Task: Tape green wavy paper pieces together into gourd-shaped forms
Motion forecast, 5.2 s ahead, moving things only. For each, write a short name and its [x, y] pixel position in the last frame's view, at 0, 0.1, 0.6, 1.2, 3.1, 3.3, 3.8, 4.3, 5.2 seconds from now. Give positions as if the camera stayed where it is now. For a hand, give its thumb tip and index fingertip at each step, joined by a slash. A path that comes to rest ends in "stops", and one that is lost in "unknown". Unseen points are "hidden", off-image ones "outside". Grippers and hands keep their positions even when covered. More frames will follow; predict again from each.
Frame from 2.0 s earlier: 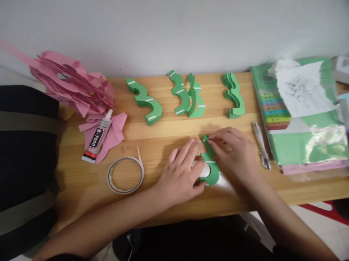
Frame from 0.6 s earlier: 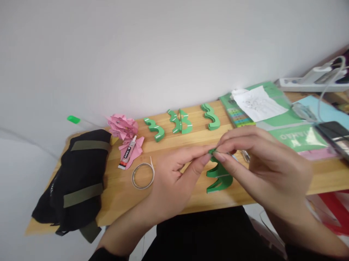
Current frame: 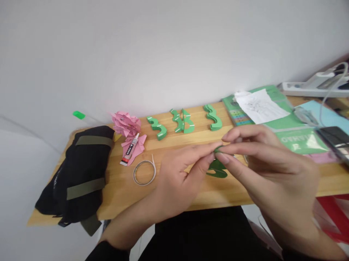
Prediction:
left hand: [210, 156]/[227, 143] [211, 156]/[226, 143] [211, 156]/[228, 144] [214, 152]/[228, 145] [208, 142]/[217, 146] [212, 145]/[219, 148] [212, 148]/[220, 144] [213, 150]/[226, 145] [215, 148]/[222, 146]
right hand: [220, 156]/[218, 154] [221, 155]/[218, 155] [219, 154]/[216, 153] [219, 151]/[222, 139] unknown

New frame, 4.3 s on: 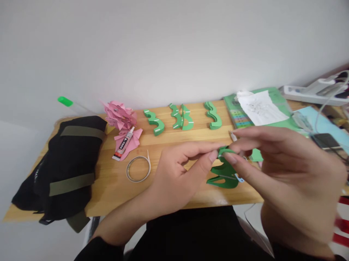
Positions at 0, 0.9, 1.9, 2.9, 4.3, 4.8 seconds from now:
green wavy paper gourd cutout: [225, 170] [226, 169] [228, 169] [212, 165] [195, 160] [190, 160]
left hand: [219, 153]/[234, 148] [222, 151]/[230, 149] [216, 150]/[226, 148] [200, 137]/[202, 138] [199, 178]/[190, 167] [180, 172]/[181, 159]
right hand: [229, 155]/[238, 132] [230, 155]/[240, 131] [228, 154]/[239, 132] [203, 139]/[203, 142] [214, 160]/[208, 156] [202, 170]/[194, 165]

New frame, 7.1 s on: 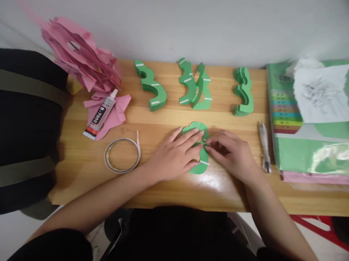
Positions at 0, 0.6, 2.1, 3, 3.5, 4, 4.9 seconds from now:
right hand: [207, 146]/[205, 144] [209, 144]/[206, 142] [210, 141]/[210, 143] outside/[343, 86] [206, 166]/[202, 162] [205, 169]/[202, 165] [205, 165]/[199, 161]

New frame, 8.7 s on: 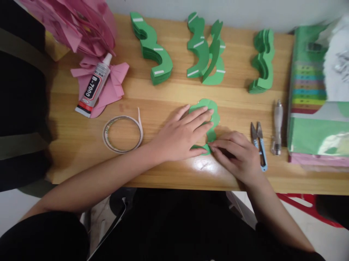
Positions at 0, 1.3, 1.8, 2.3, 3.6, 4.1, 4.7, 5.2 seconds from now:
green wavy paper gourd cutout: [207, 126] [206, 127] [207, 127] [202, 130] [234, 152] [258, 220] [256, 225] [237, 205]
left hand: [206, 149]/[212, 124] [206, 149]/[211, 123] [206, 150]/[211, 123] [206, 152]/[212, 124] [240, 145]/[215, 144] [307, 171]/[298, 176] unknown
right hand: [213, 147]/[209, 146] [209, 143]/[209, 145] [236, 155]/[236, 158] outside [264, 155]/[250, 147] unknown

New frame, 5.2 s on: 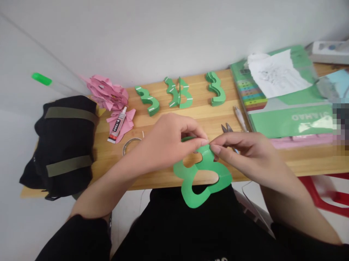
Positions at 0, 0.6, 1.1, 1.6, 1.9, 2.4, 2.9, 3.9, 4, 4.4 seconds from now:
green wavy paper gourd cutout: [202, 173] [201, 169] [196, 157] [205, 163] [196, 180] [198, 203] [202, 190] [189, 144] stops
left hand: [206, 141]/[208, 147] [207, 139]/[210, 146] [194, 128]/[193, 131] [210, 145]/[209, 154] [211, 146]/[207, 156] [216, 154]/[217, 167] [213, 152]/[212, 163] [164, 152]/[167, 145] [167, 153]/[171, 147] [190, 165]/[195, 155]
right hand: [210, 147]/[211, 157] [205, 153]/[215, 155] [221, 162]/[219, 154] [221, 152]/[215, 147] [226, 162]/[215, 148] [233, 215]/[218, 162] unknown

